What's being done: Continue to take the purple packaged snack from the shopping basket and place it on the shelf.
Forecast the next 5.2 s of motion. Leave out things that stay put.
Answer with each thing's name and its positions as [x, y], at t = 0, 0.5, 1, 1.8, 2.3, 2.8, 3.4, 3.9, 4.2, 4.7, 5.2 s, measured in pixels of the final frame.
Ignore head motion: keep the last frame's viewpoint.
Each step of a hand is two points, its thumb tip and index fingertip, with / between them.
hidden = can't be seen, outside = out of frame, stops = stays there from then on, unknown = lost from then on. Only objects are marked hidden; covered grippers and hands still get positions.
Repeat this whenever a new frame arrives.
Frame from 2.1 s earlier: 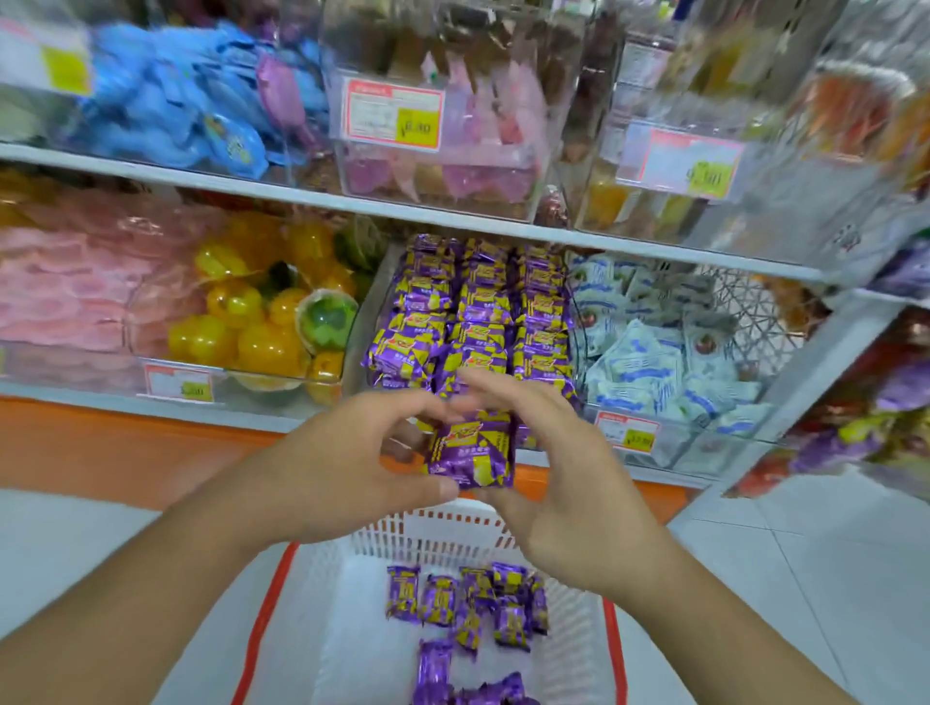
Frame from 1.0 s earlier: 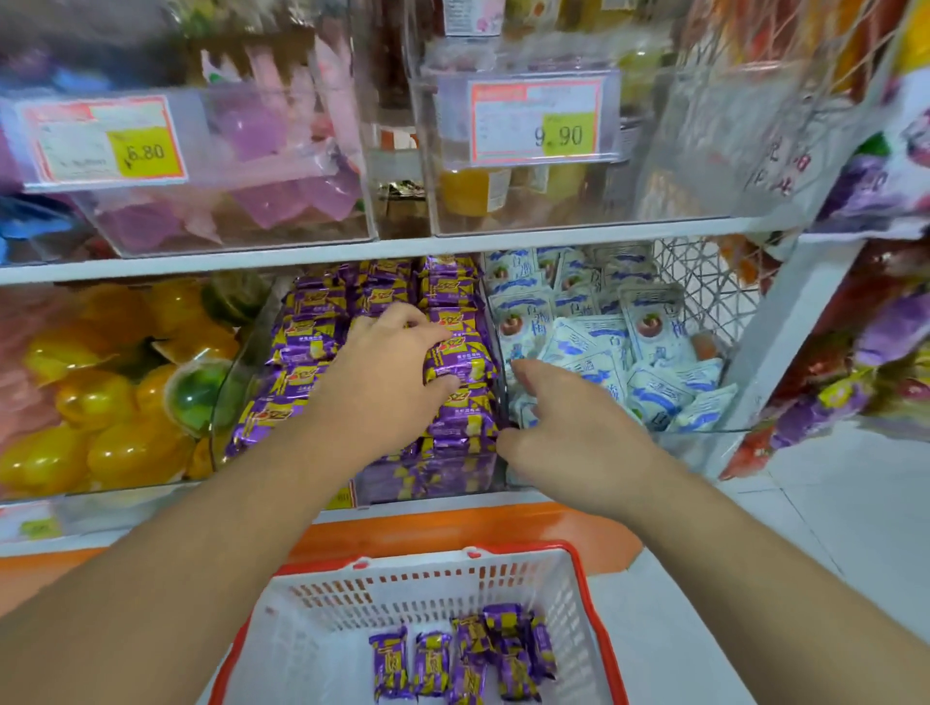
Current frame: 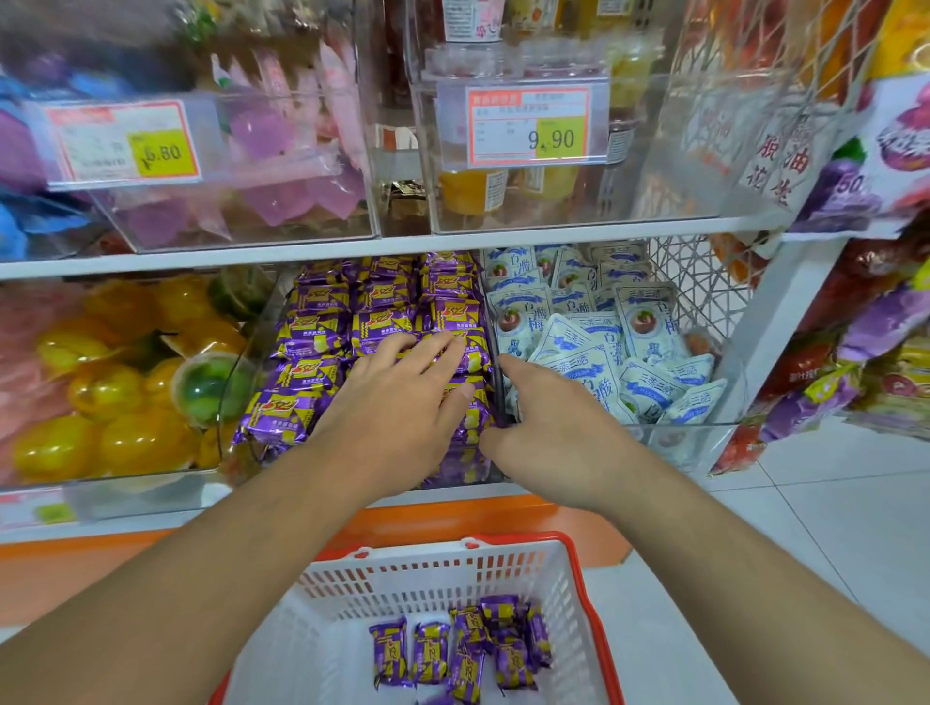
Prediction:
purple and yellow snack packet: [389, 651] [389, 651] [389, 651] [369, 648] [334, 602] [367, 424] [378, 362] stops
left hand: [469, 380]/[460, 333] [414, 422]/[424, 381] [275, 662]/[243, 599] [305, 673]/[243, 610] [307, 562]/[318, 575] [345, 430]/[323, 379] [371, 380]/[359, 334] [399, 419]/[389, 358] [402, 412]/[391, 364] [407, 414]/[381, 363] [429, 512]/[425, 486]
right hand: [487, 423]/[481, 376] [473, 424]/[484, 392] [404, 684]/[411, 633] [373, 691]/[358, 651] [361, 651]/[308, 523] [387, 466]/[362, 389] [444, 397]/[429, 347] [434, 405]/[431, 348] [437, 410]/[434, 352] [438, 408]/[435, 344] [472, 495]/[479, 497]

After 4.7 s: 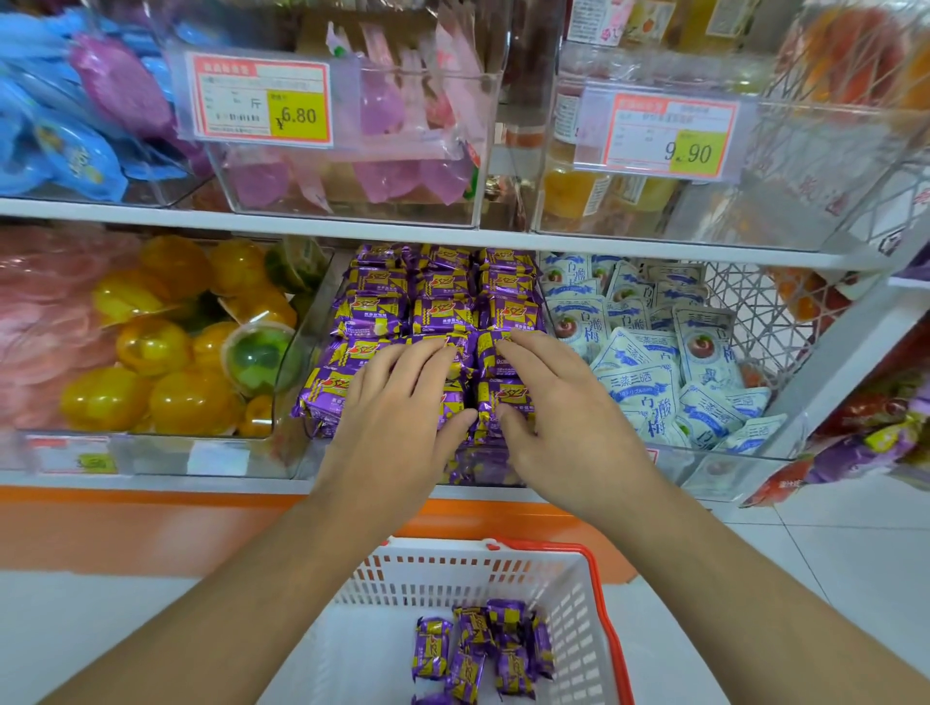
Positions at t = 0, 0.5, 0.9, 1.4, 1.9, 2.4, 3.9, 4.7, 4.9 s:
purple and yellow snack packet: [472, 627] [472, 627] [472, 627] [472, 627] [466, 630] [473, 626] [366, 355] stops
left hand: [468, 409]/[445, 354] [494, 511]/[487, 484] [490, 696]/[488, 653] [493, 670]/[496, 621] [474, 680]/[474, 654] [460, 676]/[485, 591] [359, 361]/[355, 326] [358, 373]/[366, 341] [356, 376]/[363, 339]
right hand: [501, 407]/[504, 342] [539, 500]/[541, 502] [564, 651]/[597, 580] [554, 653]/[585, 590] [550, 656]/[582, 594] [495, 604]/[484, 593] [419, 386]/[424, 341] [425, 403]/[427, 341] [426, 403]/[429, 341]

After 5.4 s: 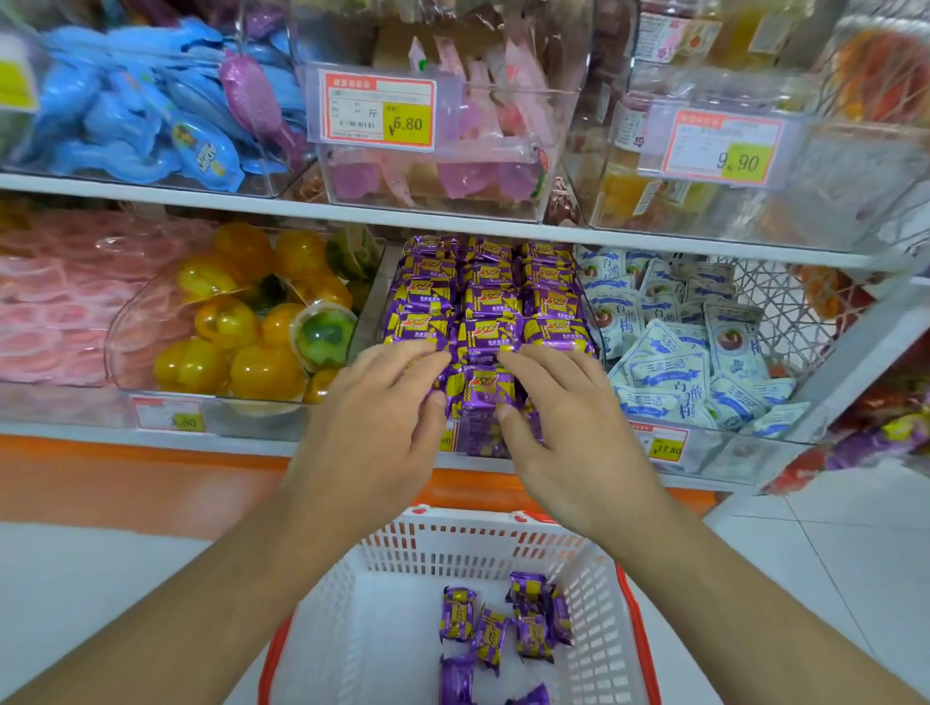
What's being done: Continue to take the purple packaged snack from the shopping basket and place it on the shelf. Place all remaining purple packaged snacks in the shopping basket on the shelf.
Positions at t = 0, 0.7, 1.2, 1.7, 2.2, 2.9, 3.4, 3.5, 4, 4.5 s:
purple and yellow snack packet: [458, 613] [458, 613] [454, 595] [430, 553] [507, 443] [563, 373] [566, 370] [567, 373] [560, 366] [560, 366]
left hand: [438, 391]/[443, 356] [367, 603]/[334, 541] [378, 613]/[330, 554] [391, 539]/[385, 564] [498, 438]/[491, 445] [552, 429]/[556, 365] [550, 428]/[554, 360] [551, 433]/[554, 366] [537, 605]/[512, 569] [515, 663]/[509, 617]
right hand: [507, 403]/[505, 356] [458, 634]/[457, 591] [448, 635]/[443, 605] [428, 593]/[406, 503] [511, 490]/[497, 410] [589, 390]/[578, 359] [598, 401]/[586, 350] [605, 401]/[597, 351] [603, 571]/[618, 538] [576, 608]/[623, 550]

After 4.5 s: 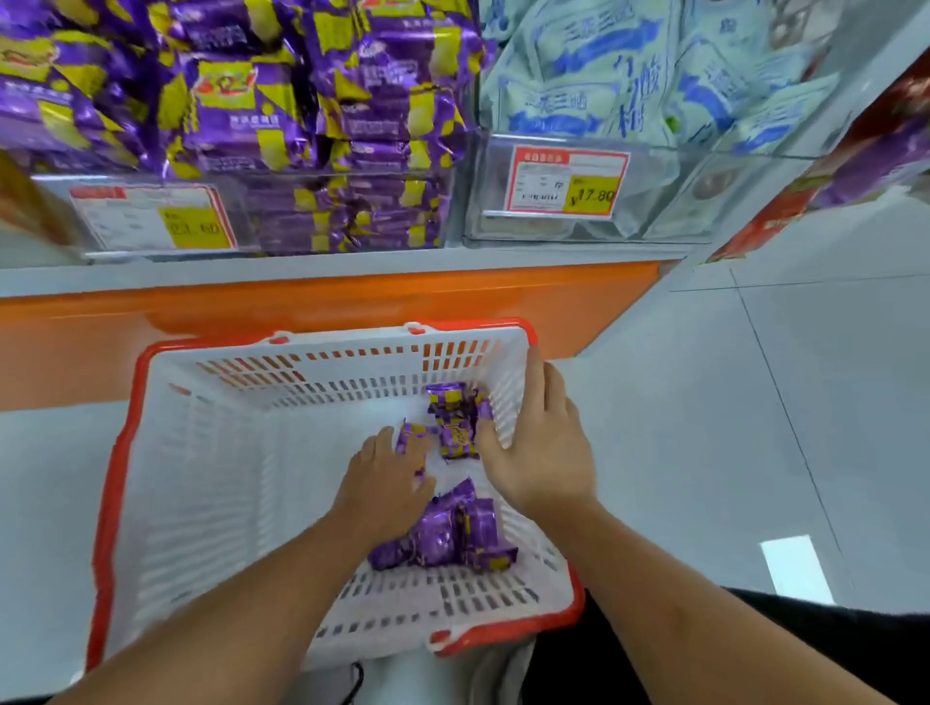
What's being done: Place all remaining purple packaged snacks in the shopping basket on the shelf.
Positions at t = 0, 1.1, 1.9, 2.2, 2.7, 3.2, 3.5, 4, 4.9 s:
purple and yellow snack packet: [414, 442] [355, 337] [218, 182] [195, 104] [267, 83] [270, 78] [265, 76] [221, 62] [221, 62]
left hand: [430, 473]/[424, 431] [337, 425]/[391, 290] [107, 230]/outside [124, 101]/outside [234, 89]/outside [226, 122]/outside [222, 121]/outside [350, 296]/[338, 241] [512, 568]/[509, 549]
right hand: [482, 420]/[540, 348] [372, 273]/[362, 299] [81, 115]/outside outside [406, 114]/outside [410, 140]/outside [414, 134]/outside [445, 206]/[461, 181] [481, 437]/[512, 383]

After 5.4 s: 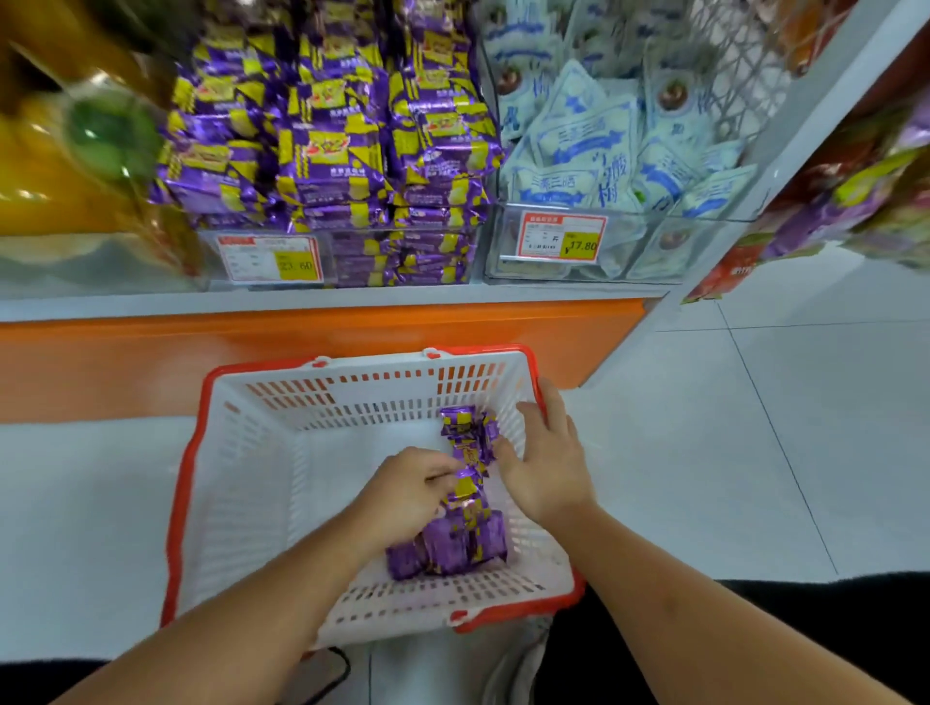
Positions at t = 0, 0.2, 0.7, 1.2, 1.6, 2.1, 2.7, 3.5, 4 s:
purple and yellow snack packet: [462, 488] [439, 419] [327, 272] [157, 119] [223, 151] [224, 156] stops
left hand: [451, 481]/[462, 473] [404, 402]/[424, 405] [279, 264]/[274, 183] [214, 156]/[185, 76] [242, 183]/[230, 142] [236, 177]/[230, 131] [224, 175]/[215, 111] [423, 403]/[409, 394] [486, 514]/[470, 480]
right hand: [501, 441]/[519, 412] [497, 386]/[492, 406] [373, 256]/[364, 243] [292, 152]/[297, 131] [341, 200]/[325, 151] [324, 202]/[322, 145] [332, 204]/[330, 142] [486, 368]/[496, 355] [491, 451]/[510, 396]

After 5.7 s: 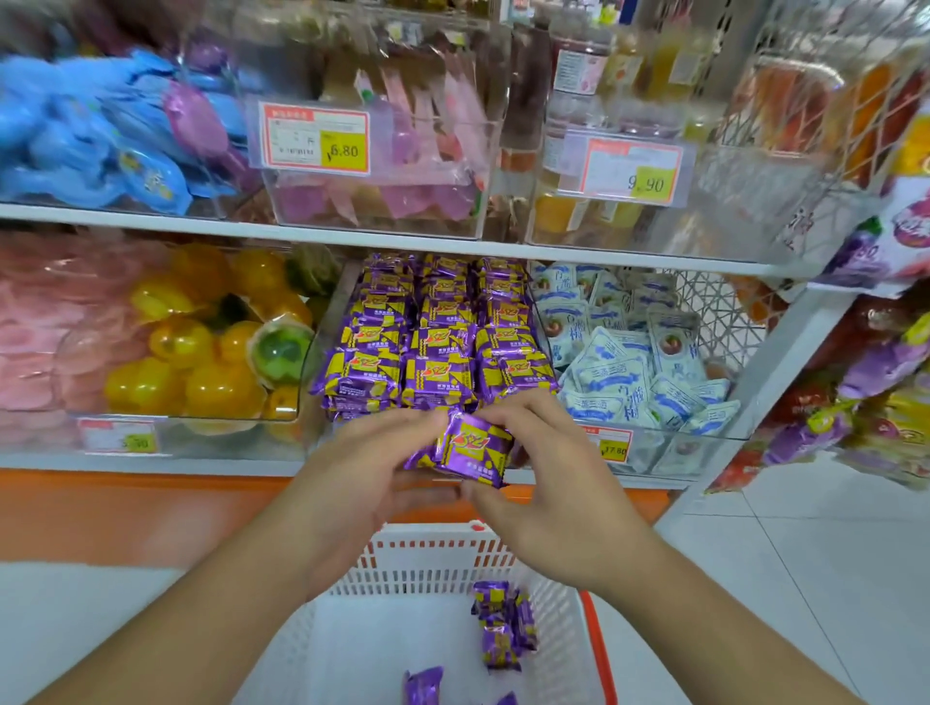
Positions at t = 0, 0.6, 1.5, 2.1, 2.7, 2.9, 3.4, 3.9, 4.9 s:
purple and yellow snack packet: [468, 446] [513, 284] [510, 263] [505, 270] stops
purple and yellow snack packet: hidden hidden hidden outside outside outside outside [470, 487] [434, 359]
left hand: [442, 413]/[463, 433] [488, 302]/[477, 267] [499, 278]/[500, 251] [528, 514]/[527, 480] outside/[493, 683] outside outside/[493, 667] [452, 484]/[492, 468] [443, 378]/[442, 325]
right hand: [465, 484]/[467, 422] [515, 304]/[524, 278] [509, 271]/[504, 243] [564, 476]/[558, 432] [535, 653]/[548, 593] [536, 650]/[550, 594] [538, 657]/[551, 594] [480, 544]/[475, 454] [453, 381]/[454, 333]

